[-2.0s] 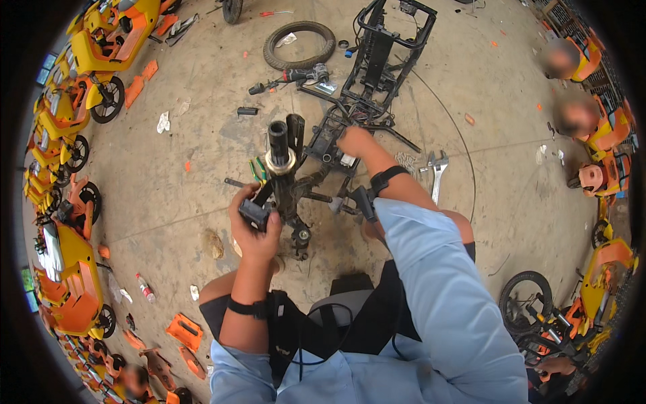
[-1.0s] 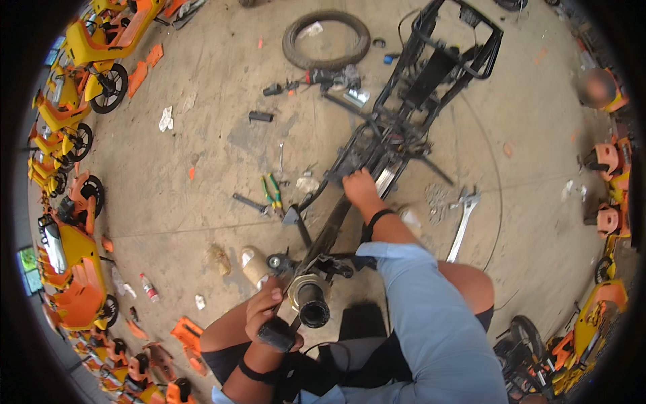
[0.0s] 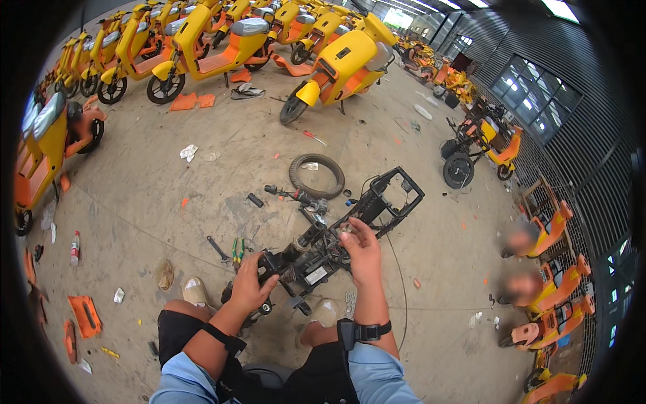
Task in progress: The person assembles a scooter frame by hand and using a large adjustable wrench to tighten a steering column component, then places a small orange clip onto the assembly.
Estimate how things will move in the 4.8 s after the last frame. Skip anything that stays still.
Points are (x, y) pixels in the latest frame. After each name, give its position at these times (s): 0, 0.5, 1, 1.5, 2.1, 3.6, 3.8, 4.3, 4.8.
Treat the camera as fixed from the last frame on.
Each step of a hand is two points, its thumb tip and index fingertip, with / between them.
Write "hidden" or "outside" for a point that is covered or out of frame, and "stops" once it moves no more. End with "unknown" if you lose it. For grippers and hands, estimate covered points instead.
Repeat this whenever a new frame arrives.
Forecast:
right hand: (344, 232)/(350, 219) (337, 227)/(342, 215) (333, 231)/(341, 216) (336, 231)/(338, 220) stops

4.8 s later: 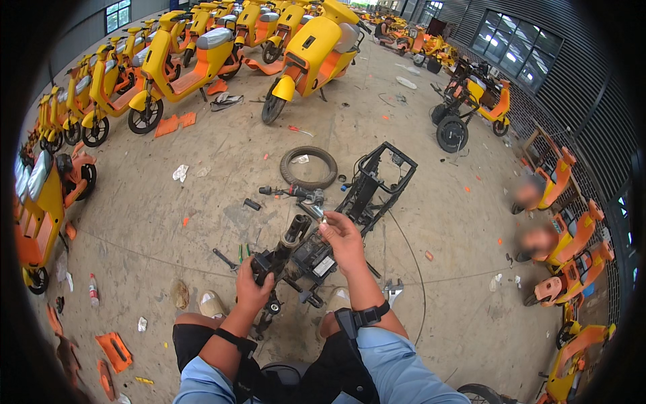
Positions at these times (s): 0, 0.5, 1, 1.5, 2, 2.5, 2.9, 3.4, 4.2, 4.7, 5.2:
small silver steering nut: (324, 221) (335, 222) (337, 229) (339, 228) (342, 232) (343, 233) (334, 232) (334, 219) (302, 220) stops
left hand: (271, 275)/(253, 256) (156, 282)/(87, 218) unknown
right hand: (322, 225)/(324, 213) (331, 225)/(337, 217) (334, 228)/(340, 221) (336, 230)/(342, 222) (339, 234)/(345, 226) (340, 235)/(346, 227) (330, 235)/(336, 228) (331, 225)/(334, 213) (305, 231)/(304, 205) (305, 234)/(304, 200) (308, 230)/(320, 201)

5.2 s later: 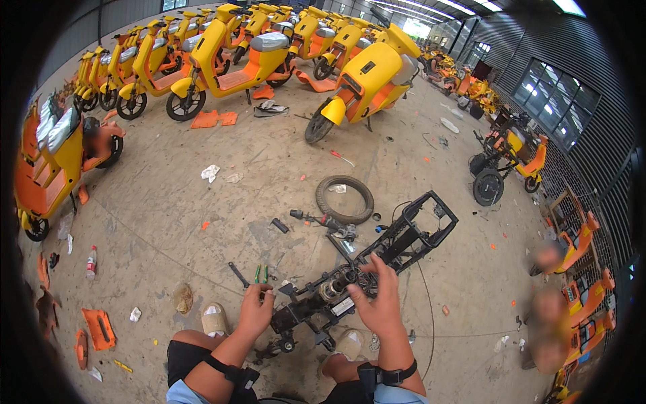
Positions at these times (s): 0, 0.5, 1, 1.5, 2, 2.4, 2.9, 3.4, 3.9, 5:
small silver steering nut: (352, 276) (342, 285) (342, 285) (338, 285) stops
right hand: (353, 286)/(373, 258) (336, 294)/(347, 283) (335, 293)/(350, 300) (331, 293)/(345, 284) (332, 292)/(335, 288) (325, 298)/(343, 294) (332, 297)/(339, 288) (326, 292)/(342, 285) (330, 290)/(341, 290) (329, 293)/(340, 290)

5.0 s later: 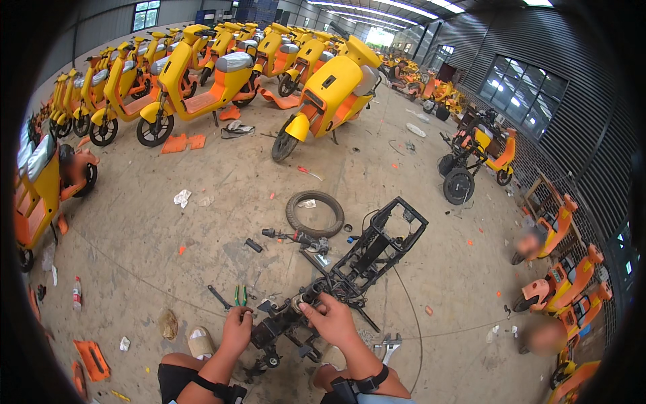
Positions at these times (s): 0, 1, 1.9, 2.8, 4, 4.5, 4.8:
right hand: (302, 306)/(314, 302) (300, 307)/(319, 300) (300, 310)/(316, 308) (309, 304)/(324, 298) (318, 304)/(324, 299) (312, 311)/(320, 298) (310, 314)/(321, 296)

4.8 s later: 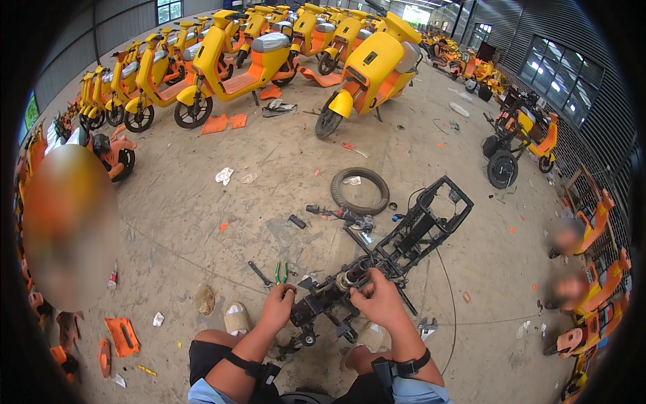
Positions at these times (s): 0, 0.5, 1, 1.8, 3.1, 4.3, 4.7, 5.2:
right hand: (353, 292)/(365, 274) (351, 293)/(358, 279) (357, 288)/(361, 278) (355, 292)/(354, 281) (347, 286)/(351, 275) (343, 283)/(350, 277) (340, 286)/(351, 282) (343, 279)/(357, 276)

